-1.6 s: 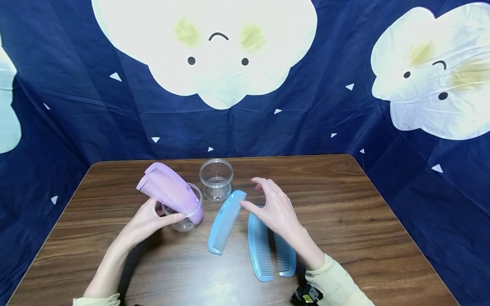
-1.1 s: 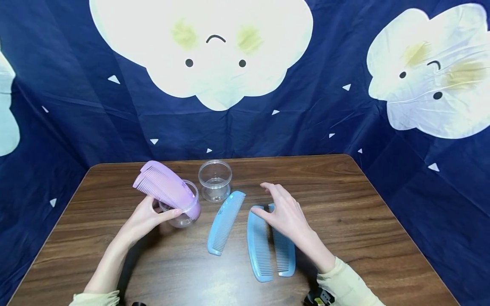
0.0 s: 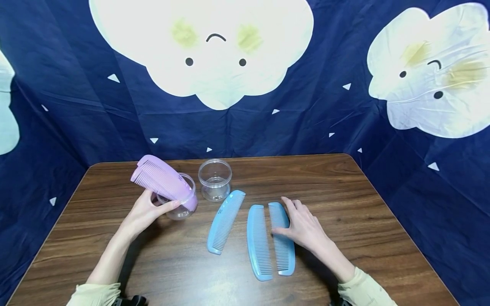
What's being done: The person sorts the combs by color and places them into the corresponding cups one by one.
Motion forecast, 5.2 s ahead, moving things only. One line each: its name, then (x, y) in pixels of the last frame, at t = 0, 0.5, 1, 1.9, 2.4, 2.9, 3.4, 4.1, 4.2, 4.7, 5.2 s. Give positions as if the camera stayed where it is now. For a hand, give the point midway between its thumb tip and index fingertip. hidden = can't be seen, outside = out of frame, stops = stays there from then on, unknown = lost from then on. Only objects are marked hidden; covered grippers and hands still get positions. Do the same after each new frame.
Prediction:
clear plastic cup: (215, 180) (215, 180) (215, 180) (215, 180) (215, 180) (215, 180) (216, 181) (217, 181) (217, 182) (222, 187) (224, 190)
blue comb: (283, 239) (283, 239) (284, 240) (284, 241) (284, 240) (285, 239) (289, 240) (291, 239) (291, 238) (292, 228) (291, 217)
left hand: (166, 193) (162, 195) (148, 199) (170, 194) (192, 180) (204, 172) (206, 171) (208, 173) (208, 174) (213, 180) (215, 184)
right hand: (270, 215) (273, 221) (273, 224) (273, 227) (272, 228) (274, 227) (277, 230) (279, 228) (279, 227) (282, 214) (282, 201)

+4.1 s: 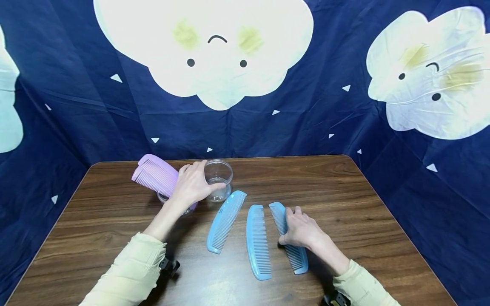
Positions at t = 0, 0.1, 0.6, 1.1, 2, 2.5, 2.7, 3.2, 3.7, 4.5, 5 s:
clear plastic cup: (217, 181) (217, 181) (222, 187) (224, 189) (227, 200) (225, 205) (224, 206) (223, 209) (221, 211) (220, 214) (220, 214)
blue comb: (290, 238) (290, 236) (290, 226) (289, 214) (275, 186) (265, 176) (262, 174) (252, 167) (240, 166) (222, 175) (220, 185)
blue comb: (225, 221) (225, 221) (228, 223) (230, 226) (235, 238) (237, 242) (238, 243) stops
left hand: (208, 173) (208, 174) (213, 180) (215, 183) (218, 194) (217, 198) (215, 200) (212, 204) stops
right hand: (278, 228) (278, 227) (281, 213) (282, 201) (270, 175) (259, 165) (256, 163) (246, 158) (232, 157) (215, 169) (211, 177)

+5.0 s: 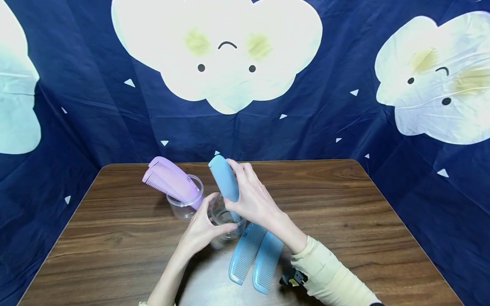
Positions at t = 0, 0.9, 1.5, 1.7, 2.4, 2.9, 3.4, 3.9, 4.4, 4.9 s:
blue comb: (228, 187) (224, 204) stops
right hand: (220, 180) (217, 187) (226, 186) (231, 187) (245, 198) (253, 204) (256, 220) (259, 236) (261, 249) (263, 258)

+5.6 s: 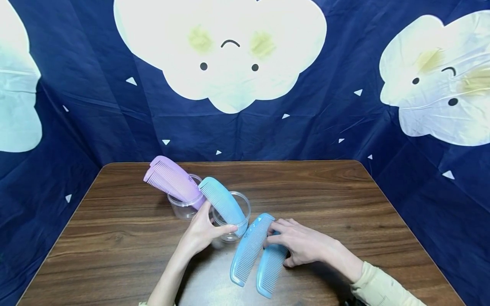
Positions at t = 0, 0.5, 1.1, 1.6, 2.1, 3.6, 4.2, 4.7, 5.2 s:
blue comb: (272, 258) (272, 259) (273, 258) (271, 251) (270, 239) (265, 203) (252, 187) (238, 178) (231, 180)
right hand: (268, 258) (269, 257) (269, 257) (269, 250) (267, 240) (260, 205) (248, 186) (232, 177) (224, 178)

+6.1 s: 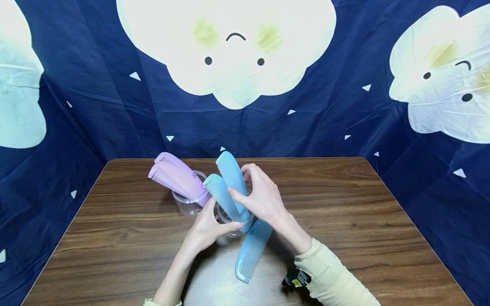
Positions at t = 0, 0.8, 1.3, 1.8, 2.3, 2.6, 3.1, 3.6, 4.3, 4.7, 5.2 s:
blue comb: (235, 186) (231, 198) stops
right hand: (228, 182) (229, 184) (233, 189) (238, 197) (243, 217) (246, 229) (252, 239) (250, 245) (247, 249) (250, 249) (255, 249)

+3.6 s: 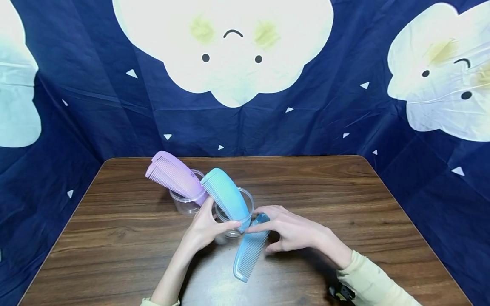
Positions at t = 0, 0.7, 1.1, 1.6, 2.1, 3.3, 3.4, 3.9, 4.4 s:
blue comb: (252, 245) (252, 245) (256, 246) (259, 246) (263, 245) (263, 224) (263, 221) (263, 203) (260, 185)
right hand: (248, 244) (245, 248) (249, 248) (253, 248) (258, 247) (259, 224) (258, 222) (257, 204) (254, 185)

